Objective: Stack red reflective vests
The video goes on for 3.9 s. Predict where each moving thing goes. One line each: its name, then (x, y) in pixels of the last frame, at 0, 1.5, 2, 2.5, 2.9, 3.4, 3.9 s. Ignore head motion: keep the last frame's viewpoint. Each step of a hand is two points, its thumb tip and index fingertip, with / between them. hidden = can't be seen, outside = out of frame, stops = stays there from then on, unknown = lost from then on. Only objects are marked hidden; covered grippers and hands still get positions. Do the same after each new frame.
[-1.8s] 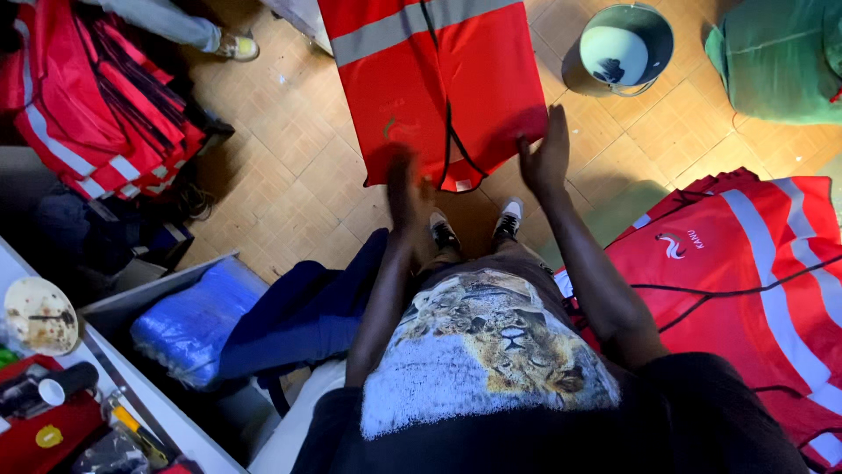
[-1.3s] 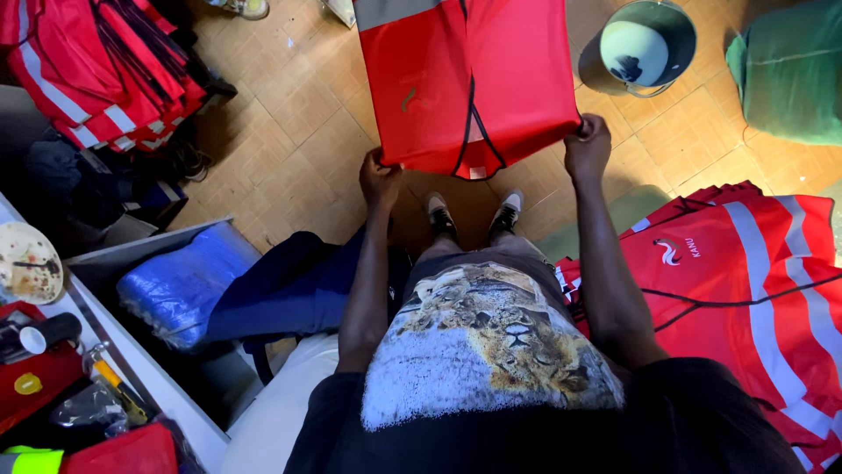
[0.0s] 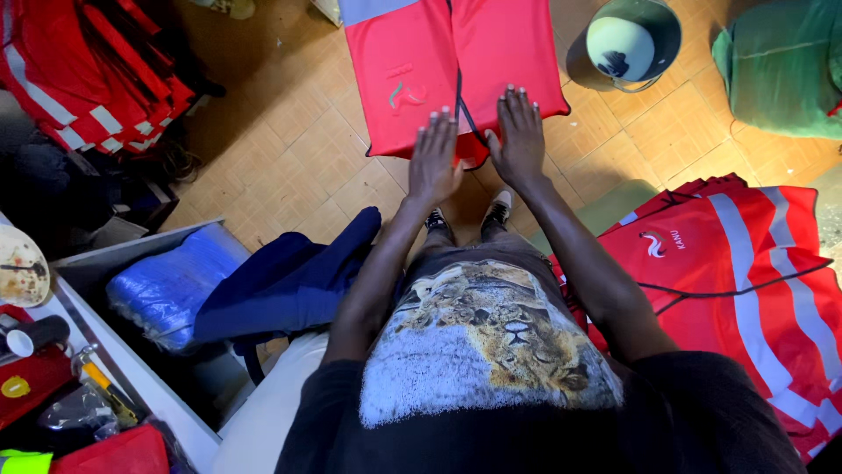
red reflective vest: (454, 59) (416, 66) (404, 67) (389, 63) (384, 67) (381, 67) (391, 62)
left hand: (460, 161)/(456, 120) (448, 163)/(446, 145) (431, 164)/(430, 150) (420, 163)/(418, 152) (410, 167)/(408, 146) (409, 166)/(409, 161) (395, 165)/(394, 147)
right hand: (485, 130)/(498, 99) (406, 76)/(416, 30) (398, 83)/(420, 33) (439, 83)/(477, 42) (404, 78)/(428, 23) (399, 153)/(409, 115) (399, 135)/(416, 94)

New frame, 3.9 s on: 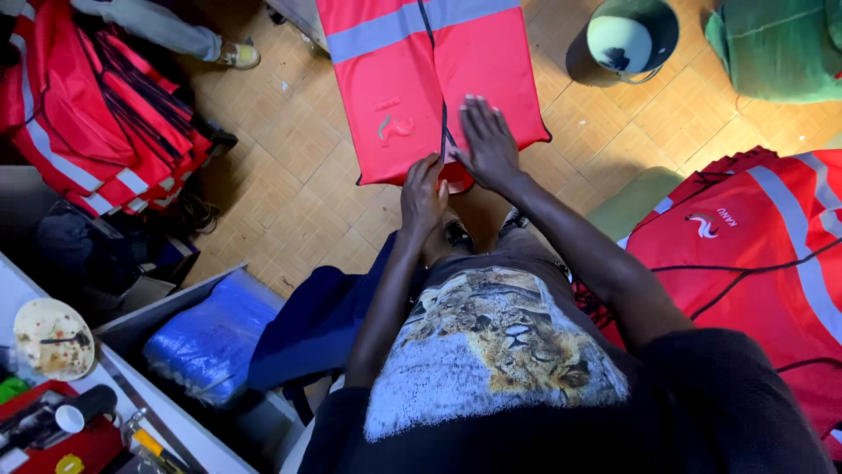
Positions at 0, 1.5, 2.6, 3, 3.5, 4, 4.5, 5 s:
red reflective vest: (434, 82) (270, 69) hidden hidden hidden hidden hidden hidden
red reflective vest: hidden hidden (523, 48) (477, 63) (458, 67) (456, 68) (458, 64) (452, 71)
left hand: (444, 180)/(442, 163) (451, 180)/(456, 171) (501, 140)/(507, 121) (467, 138)/(465, 118) (440, 141)/(444, 123) (438, 142)/(442, 126) (468, 145)/(474, 135) (482, 167)/(476, 168)
right hand: (447, 150)/(460, 108) (448, 188)/(449, 179) (508, 123)/(504, 113) (476, 130)/(493, 77) (435, 104)/(450, 54) (473, 109)/(513, 56) (554, 106)/(574, 81) (556, 127)/(558, 99)

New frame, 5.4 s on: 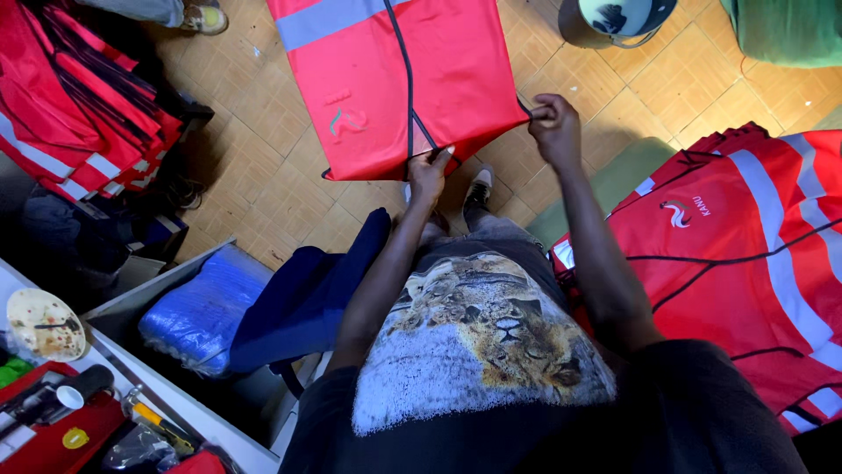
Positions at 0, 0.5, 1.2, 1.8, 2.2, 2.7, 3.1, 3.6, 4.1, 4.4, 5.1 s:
red reflective vest: (401, 68) (408, 74) (415, 78) (414, 79) (374, 93) (162, 90) (162, 90) hidden hidden hidden hidden
red reflective vest: hidden hidden hidden hidden hidden hidden outside (461, 56) (437, 64) stops
left hand: (453, 148)/(450, 143) (457, 146)/(452, 146) (375, 171)/(365, 168) (372, 175)/(370, 171) (330, 177)/(336, 181) (400, 194)/(403, 192) (441, 159)/(444, 148) (462, 146)/(461, 124) (456, 150)/(442, 119) (444, 150)/(436, 118) (438, 149)/(434, 129)
right hand: (530, 125)/(537, 97) (472, 156)/(471, 129) (412, 159)/(412, 166) (387, 182)/(382, 146) (359, 113)/(361, 58) (412, 166)/(416, 150) (458, 157)/(455, 150) (478, 107)/(476, 108) (416, 64)/(424, 15) (452, 34)/outside (445, 156)/(463, 107)

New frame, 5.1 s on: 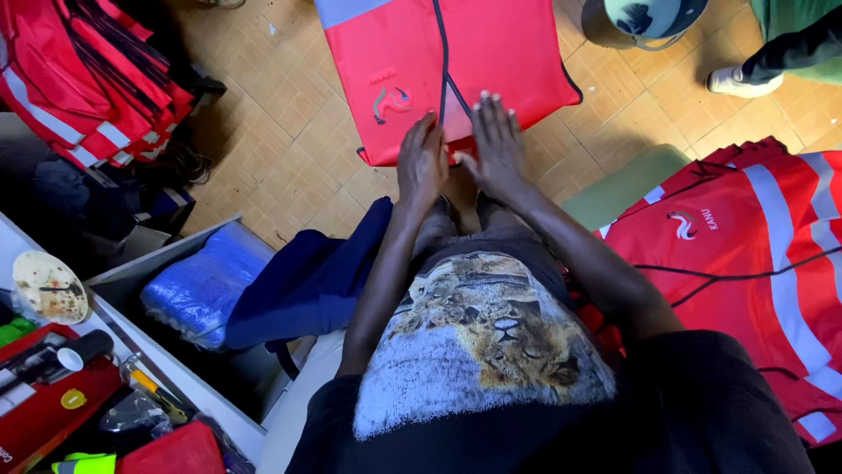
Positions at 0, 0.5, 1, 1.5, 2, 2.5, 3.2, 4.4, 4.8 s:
red reflective vest: (445, 66) (445, 75) (435, 76) (410, 79) (413, 59) (405, 55) (416, 63) (84, 82) (84, 82)
red reflective vest: hidden hidden hidden hidden hidden hidden hidden (679, 7) (581, 55)
left hand: (445, 147)/(442, 126) (394, 160)/(347, 143) (394, 163)/(357, 144) (382, 169)/(368, 147) (432, 52)/(389, 16) (479, 159)/(461, 111) (408, 161)/(401, 137) (470, 160)/(470, 157) (477, 168)/(482, 156)
right hand: (451, 155)/(473, 106) (400, 183)/(401, 142) (423, 157)/(426, 119) outside/(498, 11) (477, 77)/(523, 35) (515, 54)/(560, 24) (512, 85)/(550, 46) (468, 166)/(465, 163) (510, 139)/(505, 133)

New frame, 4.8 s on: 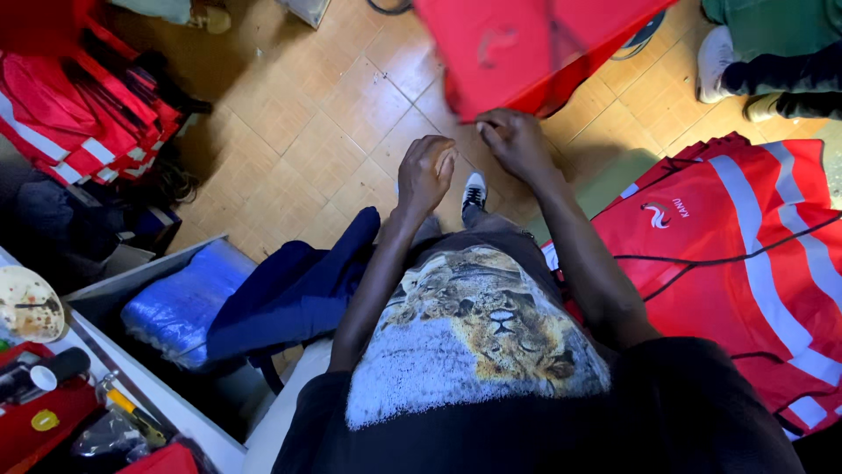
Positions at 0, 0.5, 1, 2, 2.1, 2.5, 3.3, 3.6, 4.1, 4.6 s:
red reflective vest: (539, 42) (405, 70) (385, 61) (380, 58) (379, 59) (372, 76) (329, 86) (324, 89) (310, 92) (316, 96)
left hand: (450, 156)/(455, 144) (440, 97)/(404, 62) (420, 113)/(405, 83) (389, 163)/(390, 155) (393, 159)/(394, 152) (379, 168)/(360, 141) (360, 160)/(350, 119) (346, 177)/(300, 142) (350, 172)/(303, 138) (336, 166)/(298, 143)
right hand: (481, 127)/(475, 122) (453, 109)/(453, 98) (386, 68)/(392, 29) (444, 119)/(464, 84) (425, 135)/(435, 97) (407, 158)/(408, 128) (374, 169)/(358, 141) (372, 168)/(358, 135) (369, 167)/(346, 147) (375, 176)/(349, 159)

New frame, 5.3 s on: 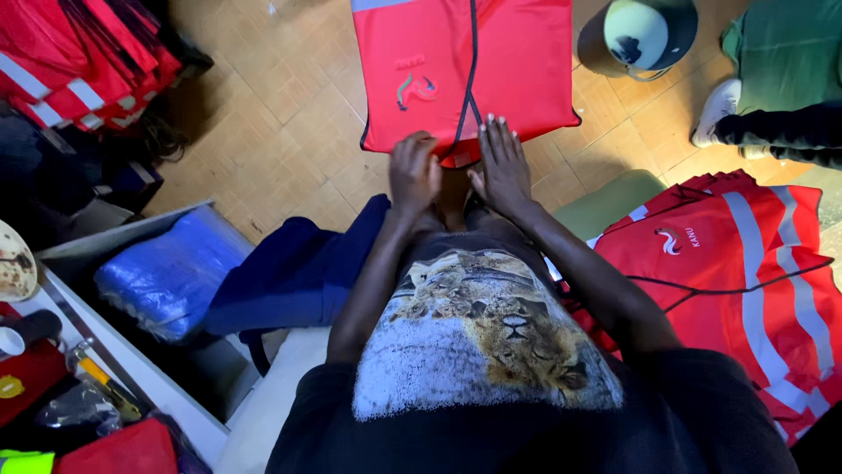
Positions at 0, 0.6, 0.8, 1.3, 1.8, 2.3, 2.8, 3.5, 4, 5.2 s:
red reflective vest: (468, 68) (522, 57) (533, 63) (442, 48) outside outside hidden hidden hidden hidden
red reflective vest: hidden hidden hidden hidden hidden outside (554, 45) (407, 57) (414, 50) (450, 57)
left hand: (433, 154)/(437, 141) (439, 152)/(442, 141) (457, 152)/(459, 145) (477, 158)/(481, 147) (472, 150)/(477, 146) (493, 153)/(501, 135) (508, 129)/(510, 106) (413, 127)/(407, 99) (409, 127)/(407, 99) (425, 131)/(420, 121)
right hand: (469, 171)/(479, 127) (536, 105)/(573, 78) (546, 106)/(584, 77) (472, 159)/(485, 121) (468, 160)/(468, 142) (493, 163)/(488, 155) (532, 117)/(525, 112) (385, 88)/(379, 60) (406, 59)/(445, 7) (467, 107)/(510, 63)

